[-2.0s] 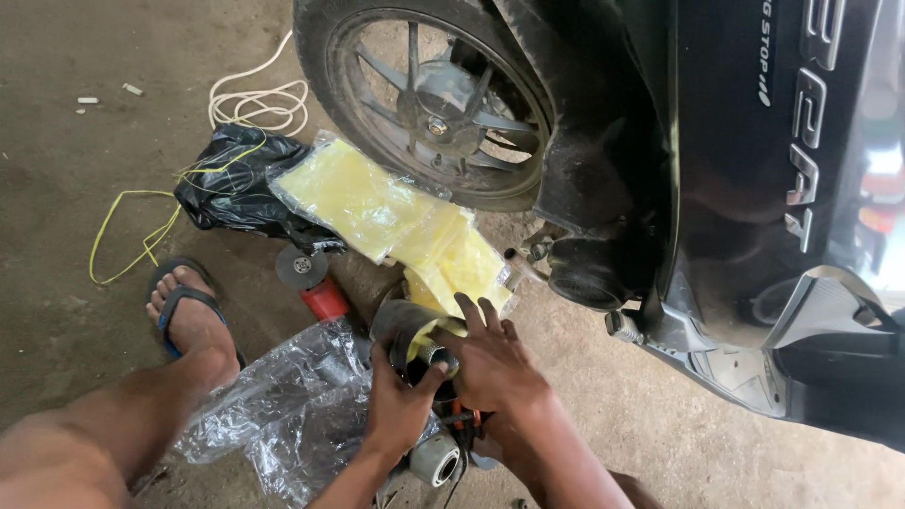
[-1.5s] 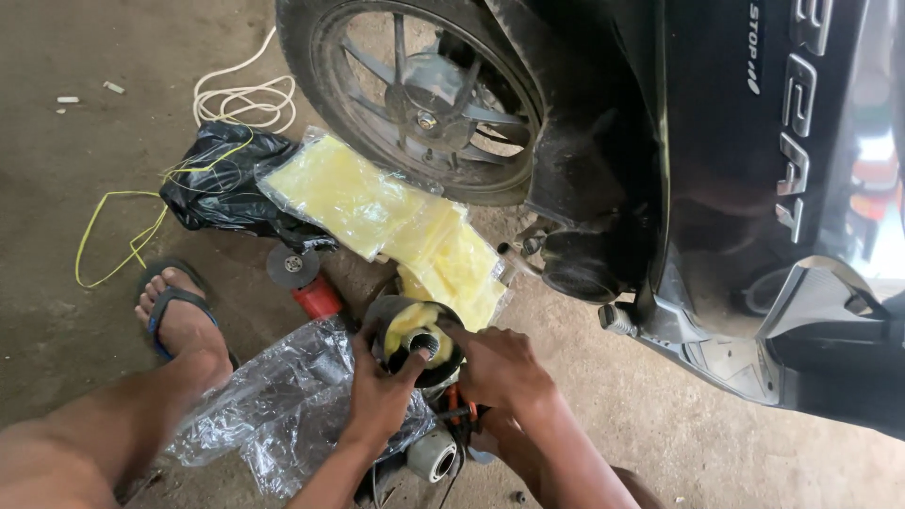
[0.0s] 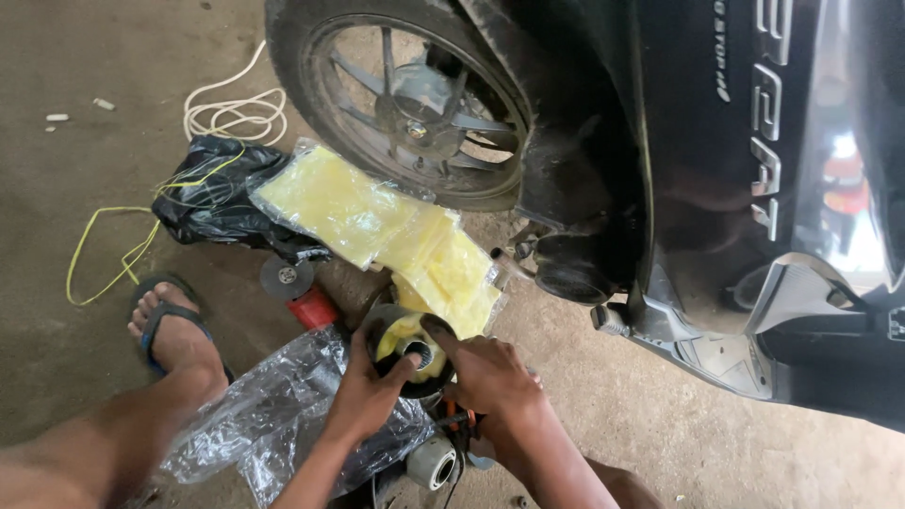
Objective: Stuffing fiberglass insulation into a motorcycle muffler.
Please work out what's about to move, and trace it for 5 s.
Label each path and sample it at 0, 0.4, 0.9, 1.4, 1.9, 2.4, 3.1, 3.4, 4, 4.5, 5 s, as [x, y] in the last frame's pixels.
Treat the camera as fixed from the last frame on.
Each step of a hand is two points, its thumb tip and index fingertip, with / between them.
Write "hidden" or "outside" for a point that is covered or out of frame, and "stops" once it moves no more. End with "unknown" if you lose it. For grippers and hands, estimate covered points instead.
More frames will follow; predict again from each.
black cylindrical muffler canister: [412, 351] [407, 347] [429, 341] [436, 340] [419, 338] [415, 336] [415, 335] [412, 336] [420, 334] [420, 336] [424, 340]
yellow fiberglass wad: [406, 338] [414, 333] [436, 334] [449, 334] [433, 333] [428, 329] [428, 327] [425, 330] [433, 332] stops
yellow fiberglass sheet: [455, 283] [455, 283] [455, 283] [455, 283] [486, 296] [475, 304] [461, 344] [453, 344] [459, 342] [456, 350] [470, 344]
clear plastic sleeve: [460, 286] [460, 286] [460, 286] [460, 286] [489, 297] [474, 304] [460, 344] [451, 345] [457, 343] [453, 352] [466, 347]
left hand: [415, 361]/[386, 317] [403, 347]/[371, 316] [429, 348]/[415, 306] [438, 321]/[438, 302] [409, 303]/[406, 277] [400, 297]/[400, 272] [399, 292]/[403, 271] [396, 296]/[396, 271] [402, 297]/[400, 273] [405, 300]/[404, 275] [414, 298]/[411, 276]
right hand: [459, 394]/[425, 318] [481, 331]/[485, 305] [461, 312]/[463, 300] [474, 302]/[479, 303] [515, 334]/[509, 338] [493, 355]/[484, 358] [469, 325]/[478, 314] [474, 314]/[481, 292] [474, 304]/[476, 302] [475, 309]/[471, 297] [483, 313]/[483, 304]

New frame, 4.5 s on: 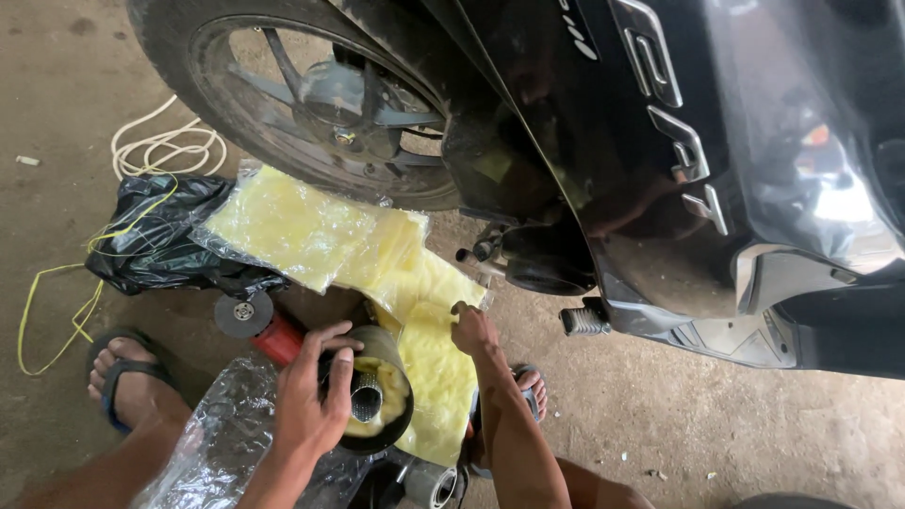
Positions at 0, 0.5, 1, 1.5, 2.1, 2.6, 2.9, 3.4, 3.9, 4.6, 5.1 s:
black cylindrical muffler canister: [369, 393] [376, 396] [383, 391] [370, 385] [371, 382] [344, 354] [344, 348] [378, 384] [374, 372] [393, 377] [391, 382]
yellow fiberglass wad: [385, 389] [393, 382] [397, 375] [384, 369] [385, 367] [358, 340] [359, 336] [379, 397] [384, 357] [404, 362] [404, 370]
yellow fiberglass sheet: [438, 379] [449, 374] [436, 324] [458, 327] [604, 312] [814, 361] [776, 375] [504, 356] [393, 316] [416, 335] [413, 329]
clear plastic sleeve: [438, 379] [449, 374] [431, 324] [447, 322] [463, 312] [423, 317] [378, 316] [409, 299] stops
left hand: [346, 355]/[345, 326] [358, 350]/[356, 323] [366, 340]/[362, 313] [339, 337]/[308, 317] [336, 330]/[333, 329] [293, 305]/[300, 304] [286, 299]/[254, 281] [331, 313]/[344, 294] [324, 313]/[341, 297] [350, 320]/[358, 303] [373, 327]/[383, 317]
right hand: [460, 325]/[456, 312] [467, 331]/[467, 321] [504, 343]/[510, 324] [606, 334]/[617, 322] [733, 322]/[756, 321] [903, 408]/outside [850, 428]/[850, 427] [641, 314]/[666, 314] [432, 341]/[434, 323] [434, 353]/[430, 335] [441, 340]/[440, 322]

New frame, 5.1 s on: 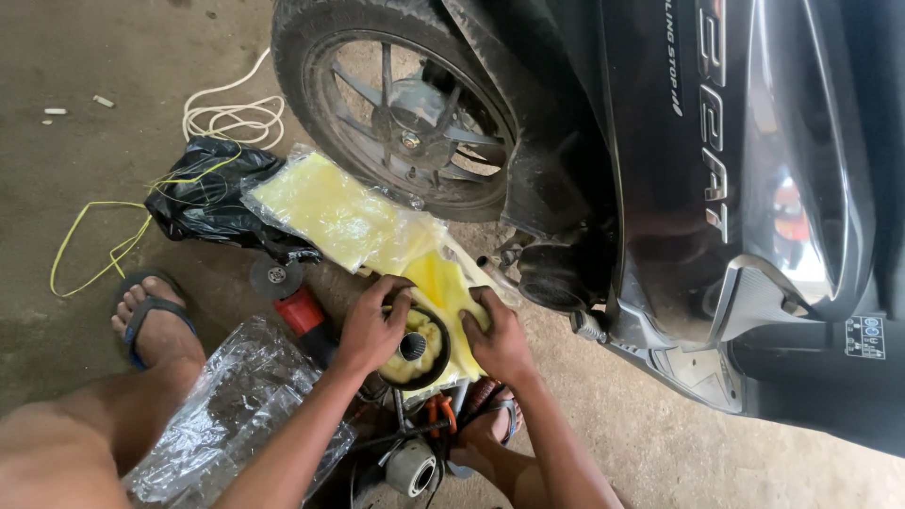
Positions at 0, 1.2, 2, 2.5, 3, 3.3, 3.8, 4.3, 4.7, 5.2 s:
black cylindrical muffler canister: [413, 348] [414, 352] [415, 374] [420, 375] [418, 360] [423, 356] [416, 358] [419, 353] [419, 351] [435, 352]
yellow fiberglass wad: [426, 339] [425, 344] [410, 377] [415, 376] [411, 374] [413, 371] [410, 371] hidden hidden hidden
yellow fiberglass sheet: [450, 300] [488, 273] [454, 291] [468, 327] [475, 325] [453, 293] [438, 305] [435, 306] [429, 307] [447, 318]
left hand: [406, 298]/[415, 292] [408, 290]/[408, 276] [417, 310]/[411, 285] [414, 304]/[423, 293] [415, 314]/[422, 285] [397, 291]/[415, 277] [392, 288]/[402, 274] [416, 301]/[417, 298] [407, 334]/[415, 331] [408, 333]/[420, 332]
right hand: [464, 317]/[465, 303] [505, 301]/[515, 266] [489, 312]/[497, 287] [503, 320]/[495, 310] [489, 329]/[495, 285] [477, 323]/[483, 311] [434, 348]/[428, 330] [433, 340]/[434, 325] [439, 347]/[438, 333] [468, 344]/[470, 318]

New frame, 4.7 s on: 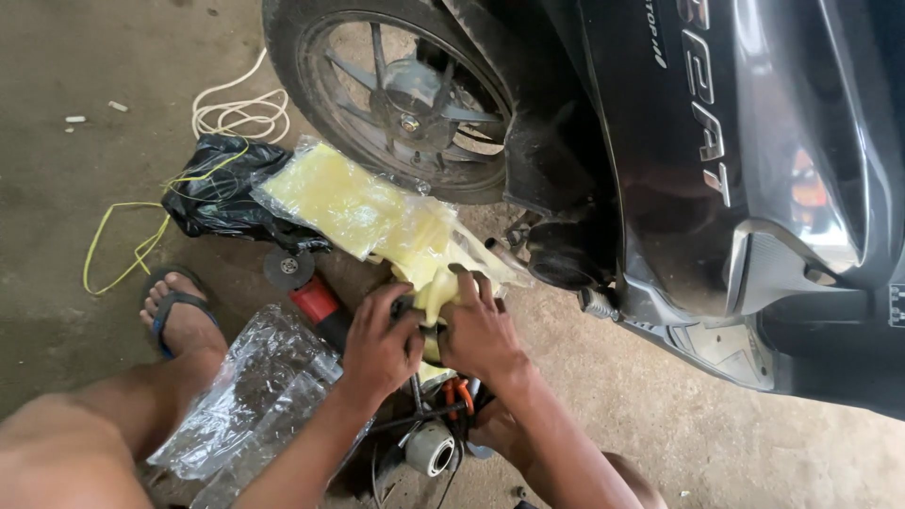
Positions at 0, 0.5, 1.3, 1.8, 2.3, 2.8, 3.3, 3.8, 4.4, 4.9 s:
black cylindrical muffler canister: [427, 338] [443, 339] [438, 342] [445, 336] [440, 322] [419, 303] [413, 304] [396, 284] [369, 278] [370, 282]
yellow fiberglass sheet: [436, 294] [453, 304] [442, 325] [445, 313] [442, 303] [420, 285] [415, 287] [399, 263] [367, 245] [369, 257]
T-handle socket wrench: [417, 406] [417, 406] [417, 406] [417, 406] [417, 406] [417, 406] [414, 400] [420, 389] [427, 395] [558, 314]
left hand: [414, 321]/[422, 318] [416, 320]/[428, 318] [429, 315]/[429, 303] [426, 312]/[423, 297] [415, 302]/[416, 287] [389, 285]/[390, 272] [381, 288]/[381, 264] [361, 265]/[362, 248] [325, 252]/[326, 234] [328, 263]/[335, 249]
right hand: [447, 334]/[446, 320] [476, 329]/[477, 304] [450, 351]/[445, 322] [462, 327]/[462, 312] [474, 335]/[464, 304] [471, 301]/[468, 288] [415, 416]/[420, 389] [421, 413]/[421, 406] [473, 392]/[456, 381] [575, 352]/[579, 351]

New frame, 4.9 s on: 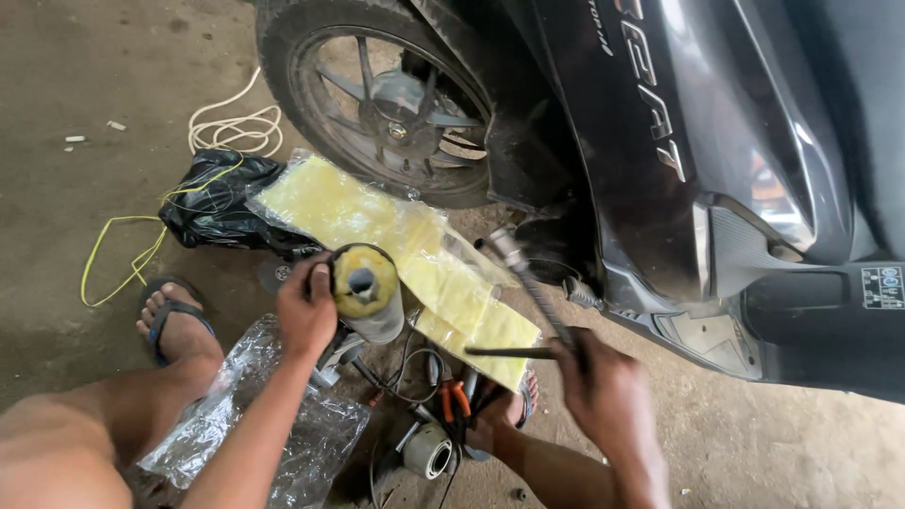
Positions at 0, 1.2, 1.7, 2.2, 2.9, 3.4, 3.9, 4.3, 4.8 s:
black cylindrical muffler canister: [365, 288] [416, 328] [420, 338] [416, 335] [409, 334] [400, 322] [409, 329] [414, 344] [403, 338]
yellow fiberglass sheet: [363, 264] [413, 313] [415, 330] [403, 336] hidden hidden hidden hidden hidden
T-handle socket wrench: [540, 311] [506, 266] [435, 263] [476, 281] [431, 313] [368, 326] [336, 329] [401, 274] [376, 249]
left hand: [324, 271]/[331, 258] [391, 309]/[400, 295] [392, 317]/[400, 302] [389, 317]/[397, 300] [380, 314]/[385, 298] [364, 314]/[374, 303] [375, 318]/[381, 303] [380, 324]/[391, 307] [363, 316]/[381, 305]
right hand: [560, 349]/[564, 348] [531, 310]/[539, 294] [465, 298]/[478, 287] [521, 335]/[529, 300] [469, 362]/[476, 332] [424, 370]/[428, 340] [404, 368]/[402, 336] [447, 317]/[455, 295] [425, 297]/[433, 277]

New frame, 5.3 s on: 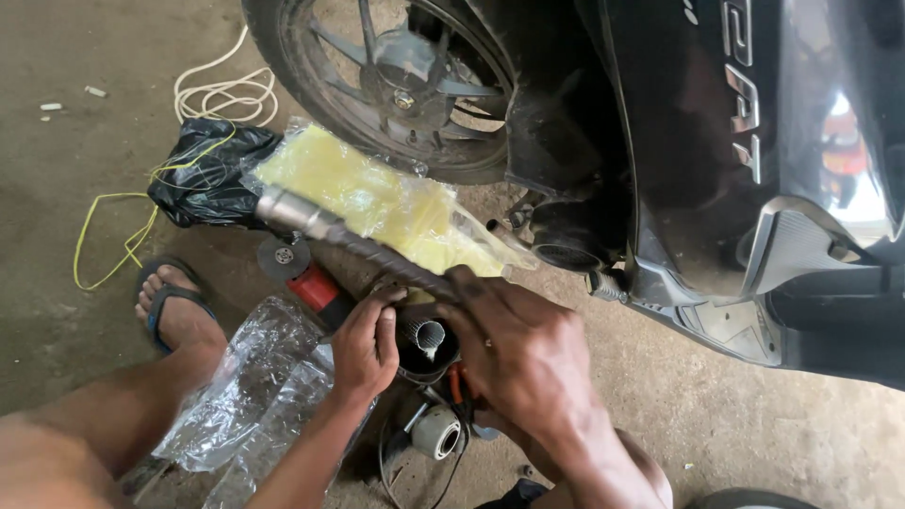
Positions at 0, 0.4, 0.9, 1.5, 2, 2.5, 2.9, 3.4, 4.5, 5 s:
black cylindrical muffler canister: [426, 336] [428, 335] [441, 336] [446, 335] [430, 334] [415, 321] [409, 325] [403, 316] [416, 342] [427, 326]
T-handle socket wrench: [375, 254] [395, 242] [427, 254] [433, 233] [401, 246] [416, 273] [409, 286] [348, 330] [355, 256] [394, 239]
left hand: [389, 310]/[405, 298] [391, 309]/[406, 295] [404, 314]/[416, 294] [411, 304]/[427, 291] [400, 304]/[415, 291] [374, 300]/[385, 280] [370, 305]/[379, 286] [359, 304]/[371, 284] [394, 308]/[410, 295] [383, 304]/[402, 290]
right hand: [447, 307]/[450, 281] [465, 291]/[470, 261] [487, 298]/[493, 276] [485, 287]/[491, 261] [454, 298]/[463, 279] [462, 327]/[473, 307] [460, 347]/[467, 325] [416, 379]/[423, 348] [425, 305]/[426, 280] [453, 294]/[459, 277]

